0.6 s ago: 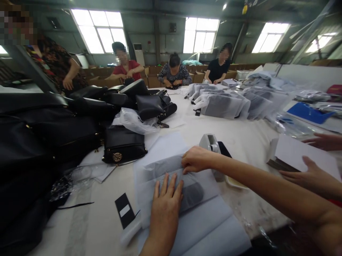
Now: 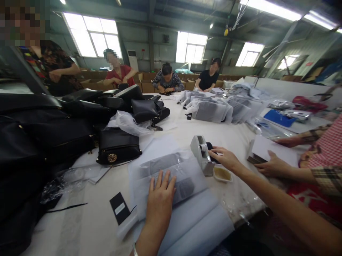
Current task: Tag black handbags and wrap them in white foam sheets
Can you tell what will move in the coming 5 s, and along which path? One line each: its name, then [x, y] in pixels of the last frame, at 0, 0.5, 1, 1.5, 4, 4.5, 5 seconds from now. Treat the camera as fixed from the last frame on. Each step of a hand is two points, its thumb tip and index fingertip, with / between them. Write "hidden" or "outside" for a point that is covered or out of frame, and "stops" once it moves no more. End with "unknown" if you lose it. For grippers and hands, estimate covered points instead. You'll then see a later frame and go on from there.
foam-wrapped handbag: [168, 179] [168, 179] [168, 179] [166, 179] [210, 112] [220, 125] [220, 125]
left hand: [172, 186]/[176, 177] [172, 187]/[176, 177] [172, 186]/[176, 177] [152, 181]/[161, 167] [146, 149]/[144, 143] [144, 156]/[143, 151] unknown
right hand: [209, 152]/[209, 153] [216, 163]/[213, 162] [211, 169]/[212, 174] [200, 180]/[191, 178] [213, 110]/[214, 105] [176, 109]/[177, 109] [156, 108]/[158, 109]

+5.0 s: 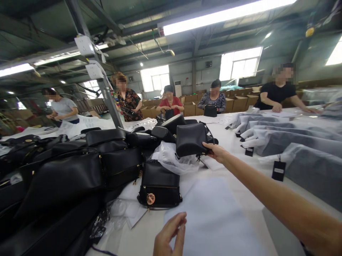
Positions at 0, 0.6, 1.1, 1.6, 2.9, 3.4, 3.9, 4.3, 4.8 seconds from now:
black handbag with gold charm: [191, 139] [214, 243] outside outside outside stops
small white foam sheet: hidden hidden hidden hidden [209, 168] hidden outside outside outside
right hand: [202, 143]/[205, 145] outside outside/[234, 230] outside/[244, 249] [218, 160]/[217, 162] outside outside outside outside

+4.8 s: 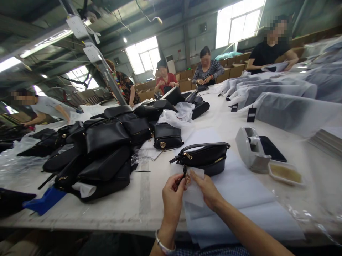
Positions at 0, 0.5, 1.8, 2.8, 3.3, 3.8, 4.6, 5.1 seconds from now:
small white foam sheet: [193, 186] [190, 184] [185, 183] [186, 186] stops
left hand: [186, 179]/[185, 175] [182, 173]/[188, 174] [184, 180]/[188, 182] [182, 181]/[186, 176] [190, 182]/[190, 184] stops
right hand: [189, 171]/[184, 173] [190, 171]/[188, 173] [187, 175]/[194, 184] [188, 177]/[189, 181] [194, 177]/[191, 179] [259, 147]/[258, 151] [259, 170]/[259, 171] [189, 180]/[190, 187]

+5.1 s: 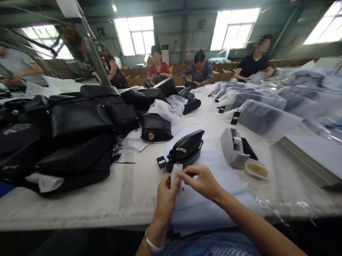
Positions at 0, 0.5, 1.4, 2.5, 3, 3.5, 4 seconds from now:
left hand: [180, 176]/[179, 178] [180, 178]/[181, 180] [183, 177]/[181, 181] [180, 180]/[182, 179] [179, 189]/[180, 193] [179, 187]/[178, 192] [177, 188]/[177, 192]
right hand: [180, 174]/[181, 180] [181, 172]/[183, 177] [175, 171]/[177, 175] [182, 199]/[180, 202] [233, 160]/[231, 152] [247, 150]/[246, 150] [238, 164]/[239, 166]

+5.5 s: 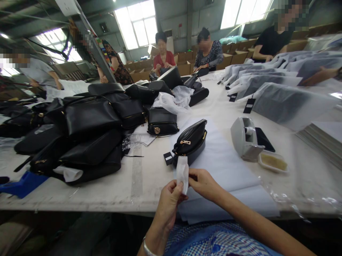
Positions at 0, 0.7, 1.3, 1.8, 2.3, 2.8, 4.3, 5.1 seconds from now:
black handbag with gold charm: [191, 142] [191, 142] [195, 150] [200, 144] [198, 148] [200, 149] [203, 156] [203, 156]
small white foam sheet: [182, 174] [176, 170] [177, 167] hidden hidden hidden hidden hidden
large white foam sheet: [222, 174] [222, 174] [222, 174] [222, 174] [222, 174] [222, 174] [197, 132] [196, 127]
left hand: [183, 182]/[187, 184] [172, 176]/[172, 173] [179, 170]/[176, 155] [172, 161]/[177, 145] [190, 156]/[186, 141] [198, 162]/[195, 147] [182, 148]/[185, 141] [186, 122]/[189, 118]
right hand: [185, 178]/[185, 184] [201, 158]/[199, 149] [213, 145]/[200, 136] [225, 148]/[209, 142] [222, 158]/[211, 153] [257, 142]/[260, 132] [197, 126]/[196, 125] [199, 121]/[197, 121]

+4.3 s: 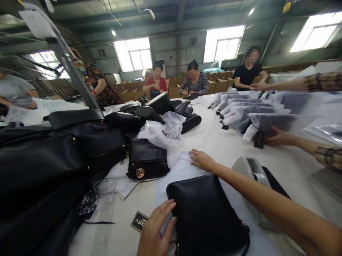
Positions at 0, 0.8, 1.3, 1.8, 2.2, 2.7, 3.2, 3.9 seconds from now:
large white foam sheet: [192, 171] [190, 166] [188, 167] [188, 167] [189, 166] [190, 164] [196, 166] [204, 186]
left hand: [173, 219]/[176, 204] [177, 161]/[181, 155] [171, 158]/[174, 152] [183, 157]/[183, 153] [186, 159]/[186, 157] [179, 169]/[179, 165] [184, 183]/[186, 181] [207, 229]/[210, 212]
right hand: [192, 163]/[190, 160] [193, 158]/[191, 157] [193, 157]/[192, 156] [194, 154]/[192, 154] [195, 156]/[192, 153] [205, 161]/[203, 163] [217, 173]/[212, 174] [236, 213]/[220, 208]

